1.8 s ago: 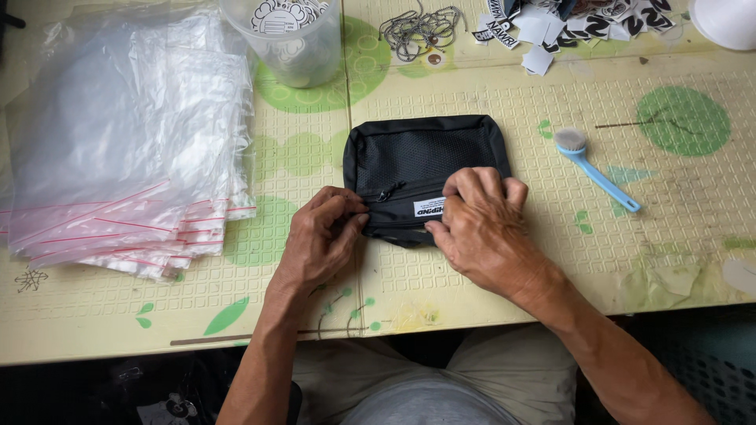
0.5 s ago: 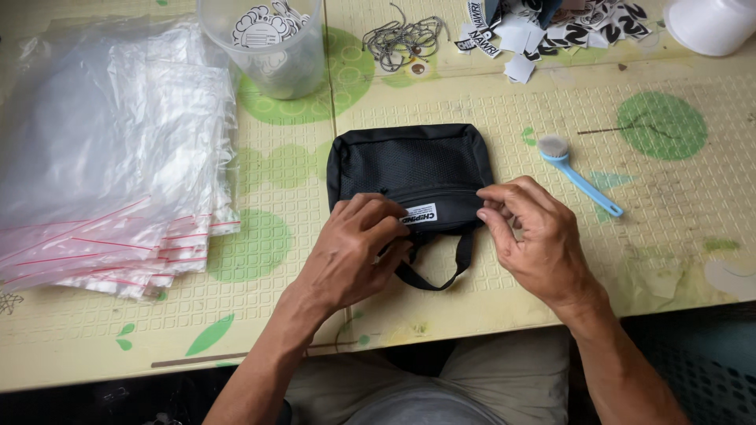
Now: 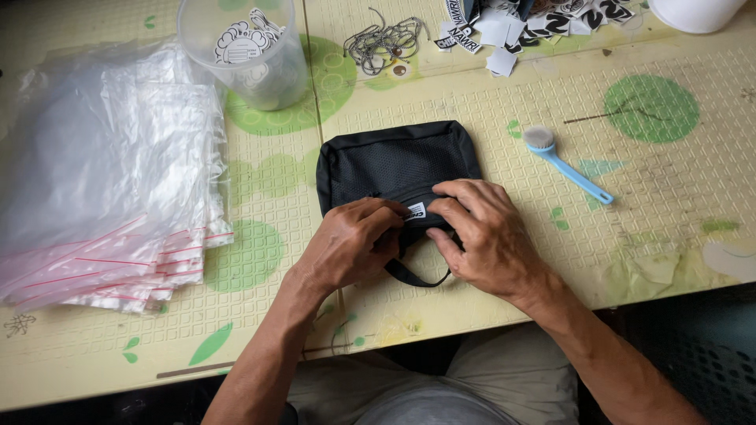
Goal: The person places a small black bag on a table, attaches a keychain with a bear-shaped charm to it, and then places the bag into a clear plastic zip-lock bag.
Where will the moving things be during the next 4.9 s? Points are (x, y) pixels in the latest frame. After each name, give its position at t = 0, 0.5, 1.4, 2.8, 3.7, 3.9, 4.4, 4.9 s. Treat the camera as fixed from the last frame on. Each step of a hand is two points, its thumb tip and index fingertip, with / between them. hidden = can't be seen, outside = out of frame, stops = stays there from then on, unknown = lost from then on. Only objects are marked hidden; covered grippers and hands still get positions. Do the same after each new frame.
right hand: (434, 230)/(429, 207) (443, 220)/(434, 224) (446, 220)/(460, 228) (464, 206)/(464, 182) (477, 214)/(481, 206) (480, 216)/(467, 181) (484, 210)/(475, 183) (475, 220)/(469, 186)

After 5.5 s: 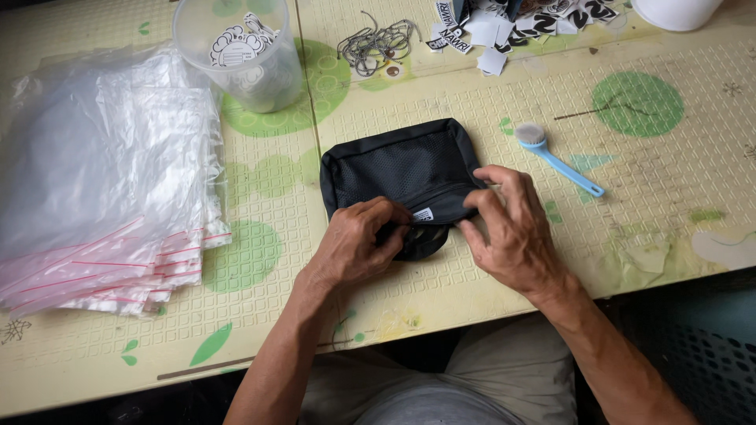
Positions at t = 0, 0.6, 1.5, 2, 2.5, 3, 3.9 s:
left hand: (404, 230)/(406, 224) (406, 233)/(405, 229) (408, 229)/(408, 225) (407, 229)/(405, 233) (407, 230)/(397, 239) (380, 205)/(371, 185) (398, 212)/(370, 160)
right hand: (466, 217)/(469, 206) (433, 233)/(414, 235) (405, 245)/(442, 233) (434, 227)/(445, 231) (464, 218)/(477, 217) (422, 213)/(409, 184) (410, 208)/(390, 167)

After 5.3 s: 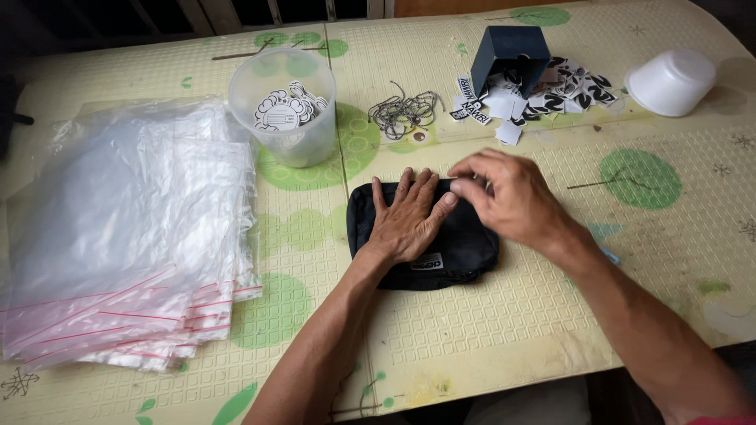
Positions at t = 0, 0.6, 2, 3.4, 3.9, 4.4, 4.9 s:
short metal keychain chain: hidden (422, 92) (440, 132) (414, 190) (413, 189) (415, 186) (423, 176)
left hand: (459, 199)/(438, 178) (421, 160)/(427, 171) (399, 146)/(395, 144) (416, 167)/(399, 165) (414, 166)/(397, 165) (412, 169)/(394, 162) (422, 168)/(405, 165)
right hand: (450, 185)/(449, 177) (420, 84)/(417, 85) (437, 111)/(436, 117) (416, 182)/(414, 180) (412, 184)/(414, 182) (417, 183)/(414, 181) (422, 178)/(423, 170)

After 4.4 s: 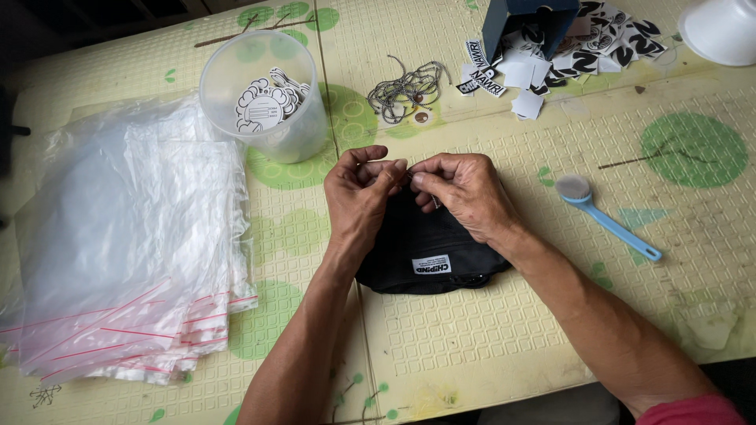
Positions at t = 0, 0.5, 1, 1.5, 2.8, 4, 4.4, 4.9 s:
short metal keychain chain: (411, 179) (417, 170) (469, 215) (496, 281) (479, 279) (479, 284) (467, 280) (471, 280)
left hand: (404, 162)/(386, 152) (414, 161)/(398, 156) (458, 241)/(449, 228) (474, 278)/(471, 273) (471, 271)/(475, 268) (467, 279)/(472, 273) (466, 283)/(465, 262) (465, 277)/(463, 261)
right hand: (413, 176)/(410, 173) (414, 174)/(415, 164) (478, 213)/(477, 217) (505, 280)/(505, 287) (485, 280)/(488, 283) (483, 287)/(488, 290) (470, 277)/(472, 281) (476, 284)/(472, 284)

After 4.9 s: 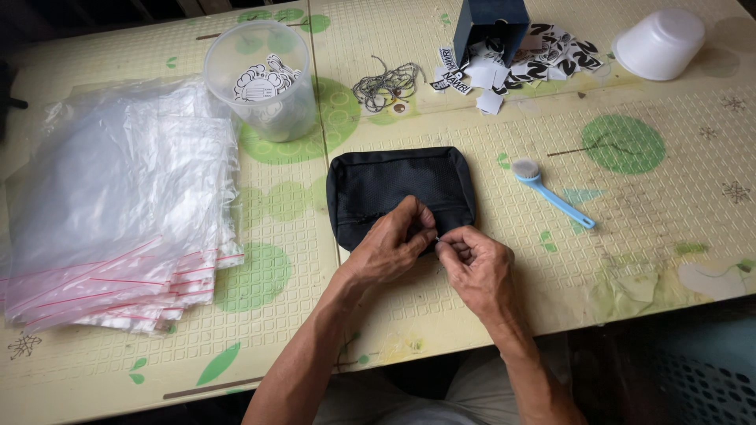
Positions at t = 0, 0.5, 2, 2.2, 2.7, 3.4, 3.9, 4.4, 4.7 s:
left hand: (432, 235)/(431, 222) (432, 240)/(432, 227) (430, 238)/(432, 228) (430, 238)/(429, 227) (430, 238)/(430, 227) (432, 237)/(430, 225) (434, 233)/(431, 224) (409, 194)/(399, 180) (264, 51)/(262, 57)
right hand: (442, 244)/(438, 244) (441, 251)/(439, 245) (453, 245)/(444, 242) (455, 243)/(445, 239) (466, 230)/(449, 231) (444, 241)/(444, 241) (448, 239)/(448, 243) (439, 229)/(444, 233) (442, 230)/(444, 232)

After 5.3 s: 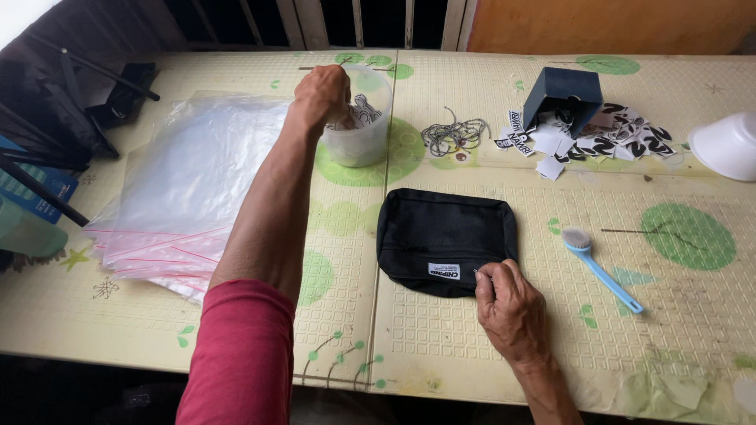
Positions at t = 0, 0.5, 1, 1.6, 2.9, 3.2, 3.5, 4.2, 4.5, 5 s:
short metal keychain chain: (477, 273) (477, 273) (476, 274) (489, 272) (491, 267) (489, 264) (493, 272) (500, 281) (497, 283) (496, 288)
white bear-shaped charm tag: hidden (339, 116) (362, 83) (444, 217) (465, 273) (478, 269) (477, 270) (480, 289) stops
left hand: (351, 126)/(344, 105) (333, 99)/(337, 95) (330, 71)/(341, 64) (431, 231)/(440, 210) (470, 280)/(464, 279) (482, 265)/(474, 268) (479, 264)/(473, 240) (481, 278)/(483, 275) (484, 281)/(484, 276) (478, 284)/(474, 257)
right hand: (482, 275)/(485, 278) (481, 275)/(483, 278) (481, 275)/(481, 280) (483, 269)/(485, 273) (486, 263)/(483, 268) (487, 266)/(484, 270) (487, 269)/(483, 273) (485, 276)/(485, 269) (490, 278)/(485, 274) (493, 303)/(492, 276)

